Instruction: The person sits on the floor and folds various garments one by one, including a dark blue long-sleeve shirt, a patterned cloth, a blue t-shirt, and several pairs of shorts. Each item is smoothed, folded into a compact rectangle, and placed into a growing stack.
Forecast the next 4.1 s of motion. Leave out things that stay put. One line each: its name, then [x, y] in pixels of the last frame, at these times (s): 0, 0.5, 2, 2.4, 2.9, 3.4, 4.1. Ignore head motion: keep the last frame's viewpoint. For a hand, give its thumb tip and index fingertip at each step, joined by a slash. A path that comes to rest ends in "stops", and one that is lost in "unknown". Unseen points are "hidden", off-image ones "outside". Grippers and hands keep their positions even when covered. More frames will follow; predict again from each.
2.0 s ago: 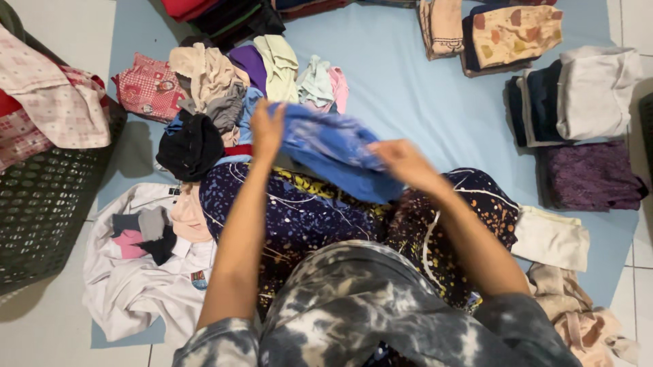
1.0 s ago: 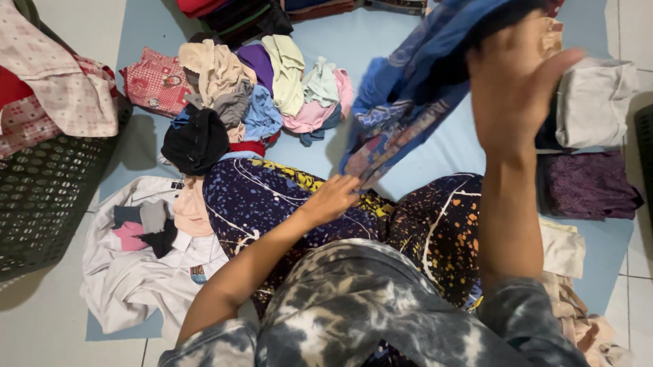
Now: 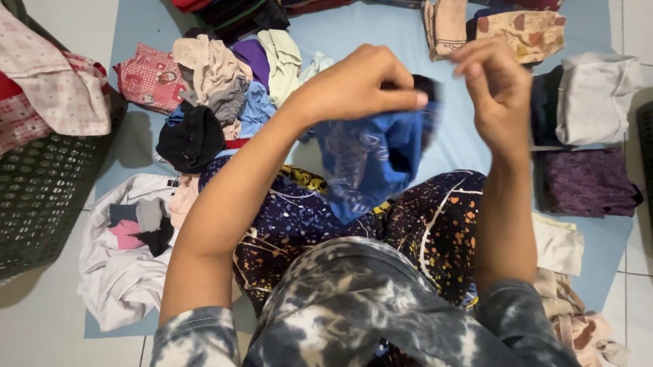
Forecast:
blue printed t-shirt: [372, 153] [382, 130] [354, 113] [399, 140] [390, 131] [407, 137] [447, 134]
left hand: [415, 101]/[385, 101] [435, 144]/[434, 121] [397, 118]/[394, 113] [411, 141]/[410, 131] [376, 106]/[382, 101] [375, 123]/[379, 108] [347, 115]/[339, 106]
right hand: [472, 60]/[462, 78] [390, 139]/[390, 118] [433, 120]/[418, 121] [381, 148]/[376, 142] [589, 137]/[629, 95] [430, 106]/[432, 102] [561, 76]/[568, 72]

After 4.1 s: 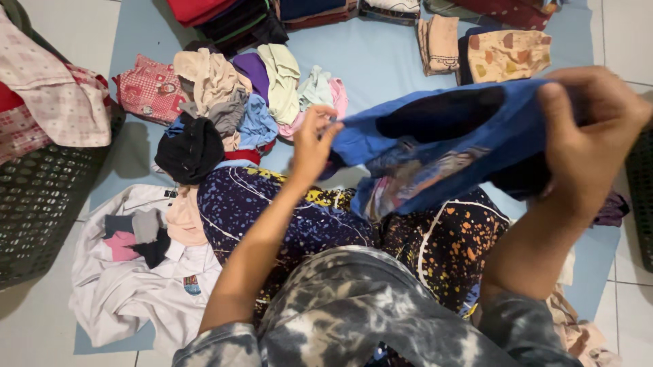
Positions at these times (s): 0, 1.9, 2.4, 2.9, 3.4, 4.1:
blue printed t-shirt: [439, 143] [451, 94] [371, 117] [378, 141] [395, 153] [393, 150]
left hand: [342, 125]/[335, 116] [349, 36]/[351, 33] [317, 197]/[325, 190] [330, 200]/[338, 195] [338, 111]/[331, 106] [348, 116]/[342, 107]
right hand: [544, 88]/[550, 84] [487, 202]/[492, 188] [398, 184]/[389, 174] [451, 177]/[455, 174] [448, 127]/[459, 115] [440, 148]/[450, 149]

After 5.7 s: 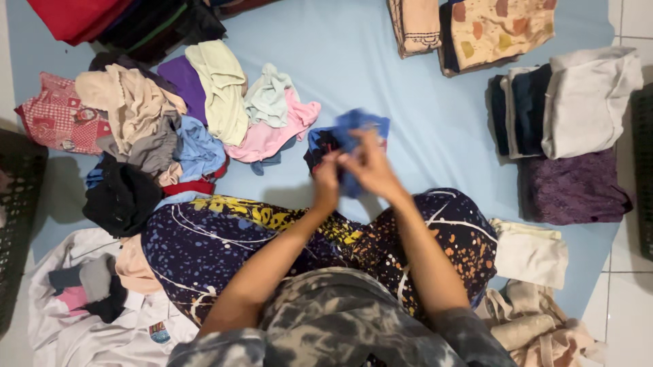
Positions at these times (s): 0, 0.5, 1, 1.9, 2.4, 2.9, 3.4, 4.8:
blue printed t-shirt: [349, 148] [343, 158] [341, 160] [357, 136] outside outside outside outside
pink garment: [276, 135] [276, 135] [276, 135] [276, 135] [276, 135] [276, 135] [276, 135] [256, 112]
left hand: [329, 158]/[341, 152] [316, 148]/[305, 147] [316, 152]/[318, 160] [325, 183]/[314, 160] [329, 187]/[321, 159] [334, 202]/[327, 177] [329, 200]/[324, 172] [310, 154]/[309, 143]
right hand: [345, 161]/[353, 136] [328, 162]/[332, 134] [314, 202]/[316, 148] [369, 141]/[377, 124] outside outside outside [280, 107]/[283, 105]

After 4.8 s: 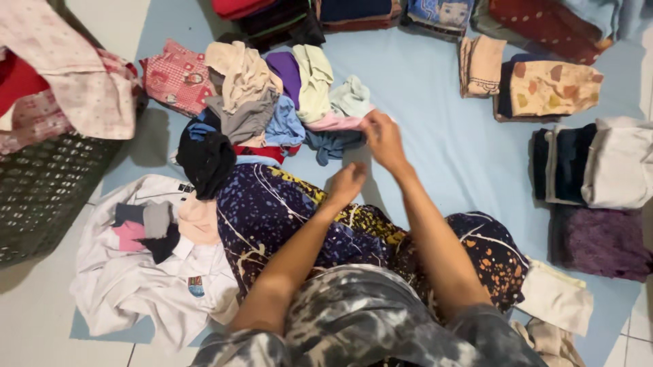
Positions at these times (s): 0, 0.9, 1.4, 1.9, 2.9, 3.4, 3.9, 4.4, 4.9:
pink garment: [339, 122] [381, 203] [375, 216] [376, 219] [371, 231] hidden hidden hidden hidden
pale yellow garment: [313, 82] [313, 82] [356, 178] [354, 178] [339, 172] [335, 178] [331, 184] hidden hidden
beige garment: [241, 73] [241, 73] [241, 73] [254, 75] [385, 202] [353, 226] [391, 220] [385, 222] [375, 251]
peach garment: [198, 219] [198, 219] [198, 219] [198, 219] [198, 211] [339, 189] [370, 183] [371, 182] [382, 201]
small light peach garment: hidden hidden hidden hidden [241, 76] [241, 76] [262, 65] [284, 95] [364, 217]
left hand: [363, 174]/[363, 165] [331, 133]/[322, 119] [329, 140]/[335, 140] [296, 121]/[303, 113] [298, 154]/[294, 147] [419, 261]/[429, 256] [304, 95]/[299, 80] [315, 136]/[326, 125] [389, 262]/[386, 217]
right hand: [363, 122]/[365, 121] [426, 184]/[414, 186] [397, 180]/[396, 176] [399, 190]/[408, 180] [395, 211]/[404, 199] [386, 224]/[391, 206] [401, 220]/[408, 206] [390, 223]/[398, 205] [385, 245]/[386, 218]

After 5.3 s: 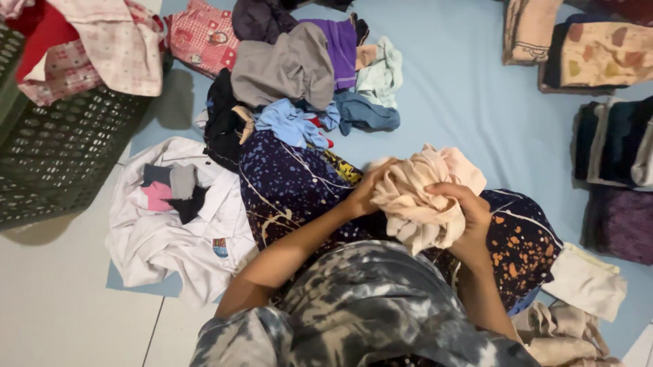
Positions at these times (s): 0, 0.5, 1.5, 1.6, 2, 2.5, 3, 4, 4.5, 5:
beige garment: [413, 214] [406, 221] outside outside outside outside outside hidden hidden hidden
peach garment: [454, 173] [441, 175] outside outside outside stops
small light peach garment: [423, 189] [417, 188] outside outside outside outside hidden hidden hidden hidden
small teal pants: [365, 114] [365, 114] [365, 114] [365, 114] [365, 114] [365, 114] [357, 117] [441, 137] [425, 151] [404, 127]
left hand: [404, 204]/[404, 155] [387, 181]/[403, 180] [408, 192]/[424, 193] [407, 193]/[422, 193] [395, 191]/[411, 191] [350, 160]/[356, 160] [356, 156]/[348, 141] [428, 110]/[445, 116] [437, 139]/[438, 123] [449, 143]/[442, 128]
right hand: [420, 217]/[436, 190] [408, 227]/[436, 191] outside outside outside [430, 183]/[439, 170] [398, 140]/[387, 128] [503, 124]/[498, 104] [466, 138]/[482, 130] [433, 149]/[431, 135]

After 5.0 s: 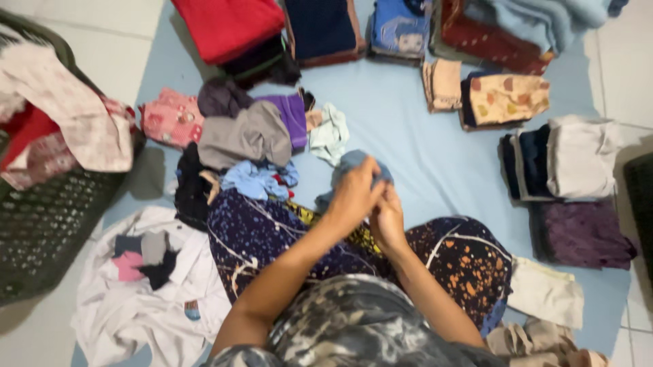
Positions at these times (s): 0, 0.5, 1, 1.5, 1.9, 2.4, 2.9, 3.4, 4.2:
small teal pants: [352, 175] [388, 202] [372, 205] [343, 186] [356, 170] [360, 184] [398, 173] [407, 198] [335, 152]
left hand: [384, 181]/[376, 171] [429, 284]/[424, 267] [352, 156]/[344, 153] [346, 150]/[342, 146] [383, 174]/[382, 166] [428, 242]/[433, 234] [389, 225]/[392, 211] [406, 267]/[408, 248] [345, 118]/[342, 122]
right hand: [376, 190]/[373, 178] [365, 172]/[356, 167] [391, 189]/[381, 185] [491, 185]/[499, 187] [364, 191]/[360, 180] [359, 183]/[361, 170] [377, 158]/[374, 144] [384, 160]/[376, 147] [501, 201]/[502, 206]

